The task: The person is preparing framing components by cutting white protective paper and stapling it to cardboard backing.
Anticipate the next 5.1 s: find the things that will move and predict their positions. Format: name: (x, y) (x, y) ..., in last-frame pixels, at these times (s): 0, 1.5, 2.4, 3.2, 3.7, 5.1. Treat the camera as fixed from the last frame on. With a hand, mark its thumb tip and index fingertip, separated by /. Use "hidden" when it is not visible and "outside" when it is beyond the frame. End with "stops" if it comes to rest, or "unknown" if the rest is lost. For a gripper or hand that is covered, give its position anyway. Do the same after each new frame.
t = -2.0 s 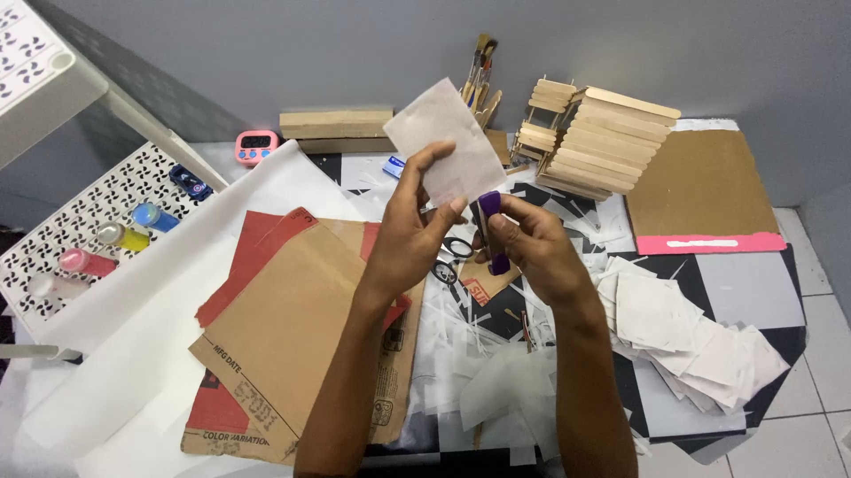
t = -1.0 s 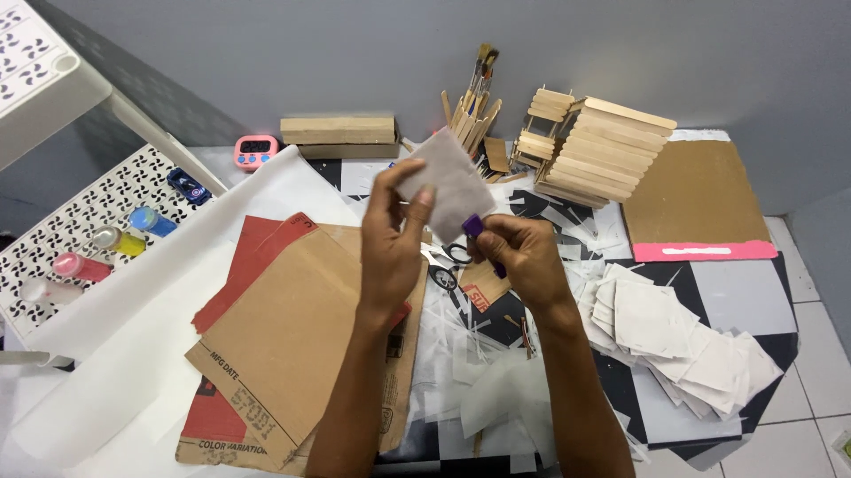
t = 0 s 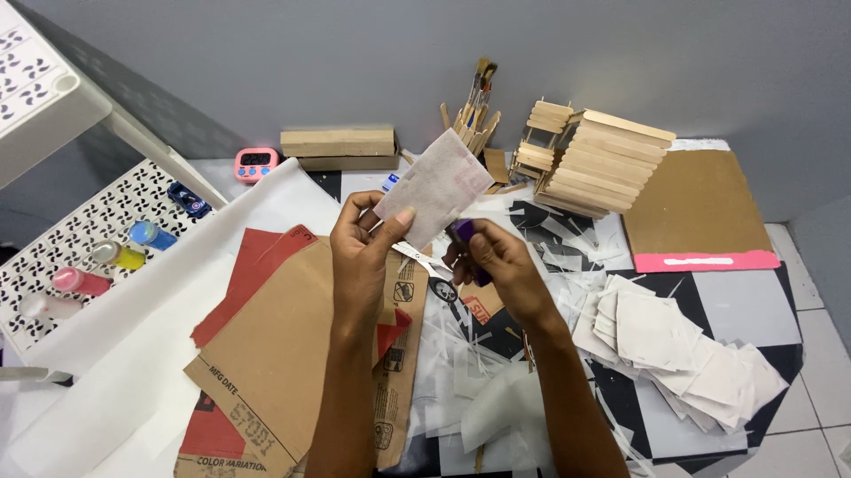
small white-covered cardboard rectangle: (433, 189) (440, 200) (398, 199) (296, 207) (302, 209) (424, 280)
purple stapler: (471, 250) (527, 213) (469, 305) stops
white paper offcut: hidden (500, 232) (486, 235) (484, 229) (544, 264) (544, 264)
white paper offcut: (505, 404) (505, 404) (505, 404) (505, 404) (505, 404) (517, 419)
left hand: (409, 213)/(390, 201) (424, 226)/(415, 211) (402, 227)/(376, 203) (313, 228)/(284, 225) (318, 229)/(286, 221) (458, 357)/(424, 285)
right hand: (474, 235)/(449, 233) (514, 233)/(533, 204) (517, 264)/(517, 236) (548, 238)/(540, 224) (420, 238)/(412, 222) (537, 421)/(513, 381)

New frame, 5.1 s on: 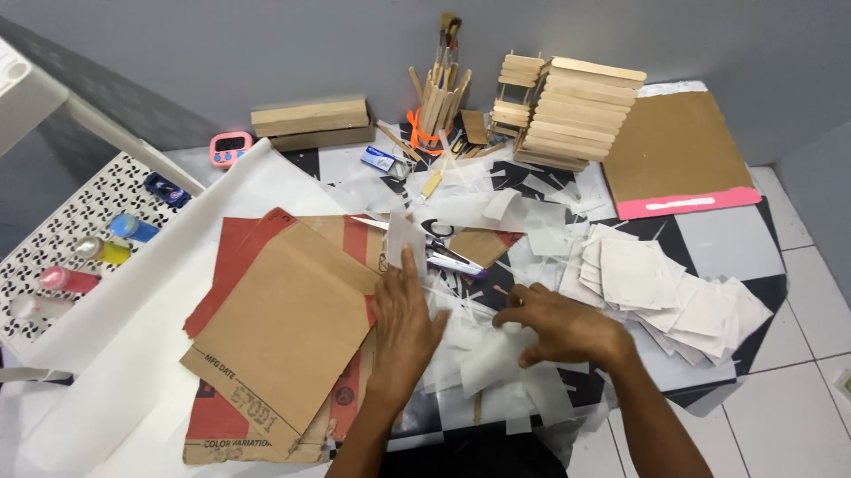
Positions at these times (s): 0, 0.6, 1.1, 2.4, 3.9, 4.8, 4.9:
small white-covered cardboard rectangle: (406, 243) (379, 241) (364, 234) (348, 237) (349, 237) (358, 249) (341, 248)
black-handled scissors: (428, 235) (428, 235) (428, 235) (428, 235) (503, 160) (548, 167) (567, 165)
large white protective sheet: hidden hidden (418, 329) (413, 302) (446, 246) (469, 248) (469, 250)
white paper offcut: (503, 361) (530, 224) (537, 217) stops
left hand: (446, 315)/(405, 247) (392, 313)/(379, 245) (386, 309)/(362, 238) (381, 306)/(345, 240) (378, 307)/(344, 243) (384, 281)/(356, 253) (381, 278)/(343, 253)
right hand: (525, 364)/(501, 330) (559, 212)/(548, 178) (434, 335)/(426, 306) (429, 283)/(414, 267) (501, 171)/(515, 149) (523, 173)/(543, 151) (536, 166)/(556, 147)

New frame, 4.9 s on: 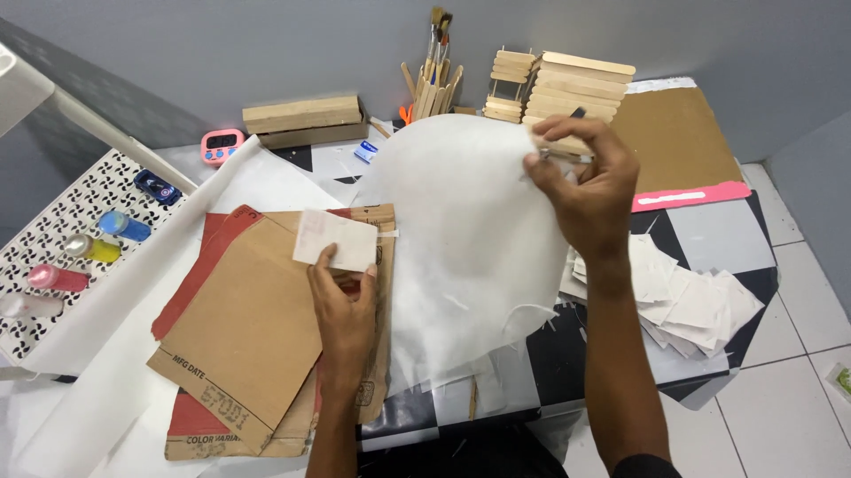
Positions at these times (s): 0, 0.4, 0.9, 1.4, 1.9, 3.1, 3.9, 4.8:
small white-covered cardboard rectangle: (335, 240) (332, 242) (392, 273) (236, 244) (115, 302) (355, 261) (408, 165) (449, 171)
black-handled scissors: (558, 150) (597, 74) hidden hidden hidden (491, 243) stops
large white protective sheet: (463, 239) (482, 240) (500, 179) (516, 154) (389, 181) (339, 320) (335, 307) (336, 299)
left hand: (375, 271)/(337, 246) (374, 270)/(333, 246) (441, 353)/(393, 286) (342, 281)/(245, 272) (218, 311)/(221, 292) (343, 265)/(317, 224) (403, 161)/(396, 156) (397, 173)/(401, 167)
right hand: (528, 155)/(548, 135) (574, 53)/(603, 32) outside (776, 59)/(795, 47) unknown

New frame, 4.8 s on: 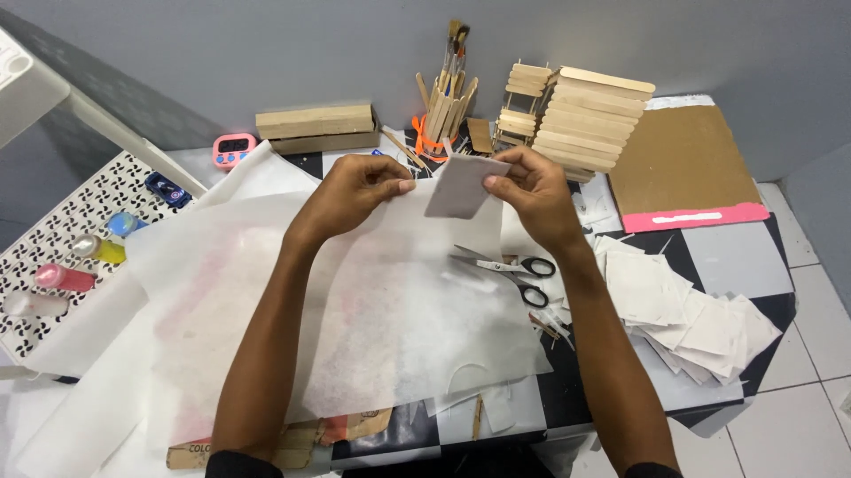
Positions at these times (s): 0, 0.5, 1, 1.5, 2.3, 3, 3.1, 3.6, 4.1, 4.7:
small white-covered cardboard rectangle: (463, 187) (456, 206) (460, 212) (477, 212) (479, 198) (460, 206) stops
left hand: (410, 189)/(415, 182) (440, 197)/(434, 163) (444, 215)/(453, 198) (447, 216)/(454, 200) (445, 213)/(451, 187) (443, 198)/(445, 182) (445, 197)/(445, 186) (436, 196)/(440, 191) (432, 195)/(437, 201) (430, 188)/(434, 196)
right hand: (482, 182)/(484, 168) (470, 201)/(478, 159) (472, 204)/(481, 159) (488, 196)/(487, 180) (493, 168)/(486, 155) (470, 195)/(469, 178) (469, 193)/(469, 179) (463, 191)/(465, 176) (465, 193)/(466, 182) (479, 212)/(476, 201)

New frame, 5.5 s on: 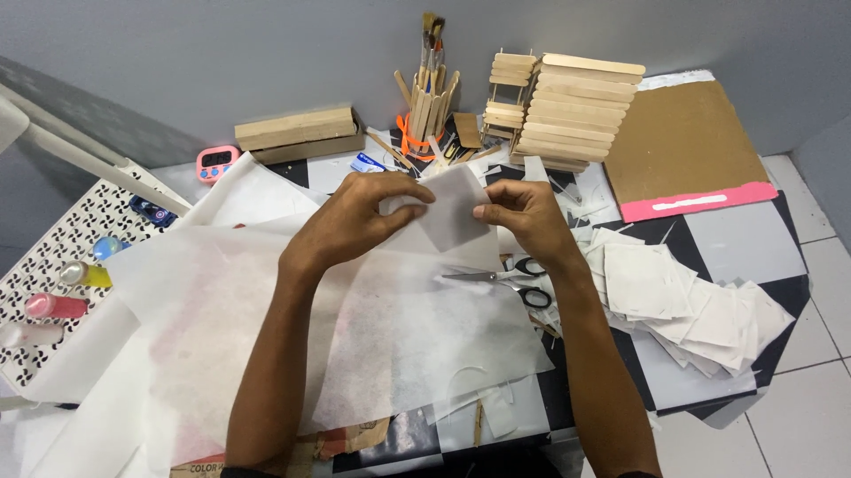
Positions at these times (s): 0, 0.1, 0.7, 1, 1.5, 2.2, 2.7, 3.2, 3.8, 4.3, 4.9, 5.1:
small white-covered cardboard rectangle: (449, 208) (451, 208) (447, 207) (449, 205) (450, 206) (457, 212) (458, 216) (447, 226) (440, 234) (437, 235) (436, 227) (435, 228)
large white protective sheet: (330, 325) (330, 324) (328, 325) (330, 324) (331, 323) (329, 325) (329, 323) (327, 326) (310, 332) (302, 338) stops
left hand: (417, 213)/(434, 201) (418, 215)/(435, 200) (415, 221)/(430, 196) (418, 220)/(430, 195) (418, 217)/(430, 191) (424, 225)/(436, 188) (426, 217)/(449, 196) (406, 229)/(432, 206) (402, 236)/(427, 213) stops
right hand: (472, 211)/(471, 205) (472, 210)/(471, 205) (471, 208)/(468, 204) (471, 208)/(468, 204) (472, 207)/(470, 202) (457, 186)/(456, 174) (462, 180)/(462, 167) (469, 260)/(458, 252) (456, 272)/(450, 259) (460, 279)/(453, 256) (506, 205)/(503, 155) (496, 210)/(501, 161)

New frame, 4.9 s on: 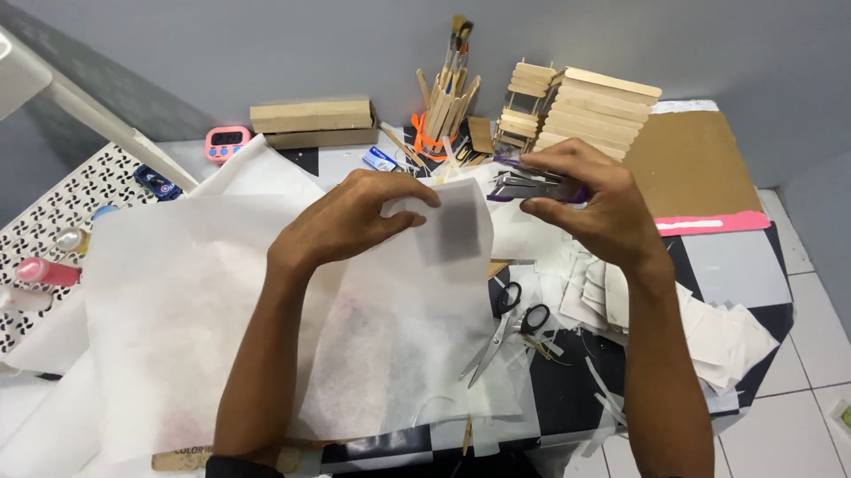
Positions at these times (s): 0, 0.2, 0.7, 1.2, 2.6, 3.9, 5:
purple stapler: (535, 183) (530, 189) (501, 171) (473, 174) (479, 173) (505, 213) (525, 194)
left hand: (413, 225)/(440, 202) (414, 226)/(440, 203) (417, 222)/(440, 208) (417, 222)/(421, 209) (420, 237)/(440, 196) stops
right hand: (521, 207)/(522, 158) (512, 210)/(521, 163) (484, 188)/(504, 136) (452, 195)/(474, 119) (466, 180)/(478, 129) (507, 204)/(519, 189) (520, 188)/(538, 175)

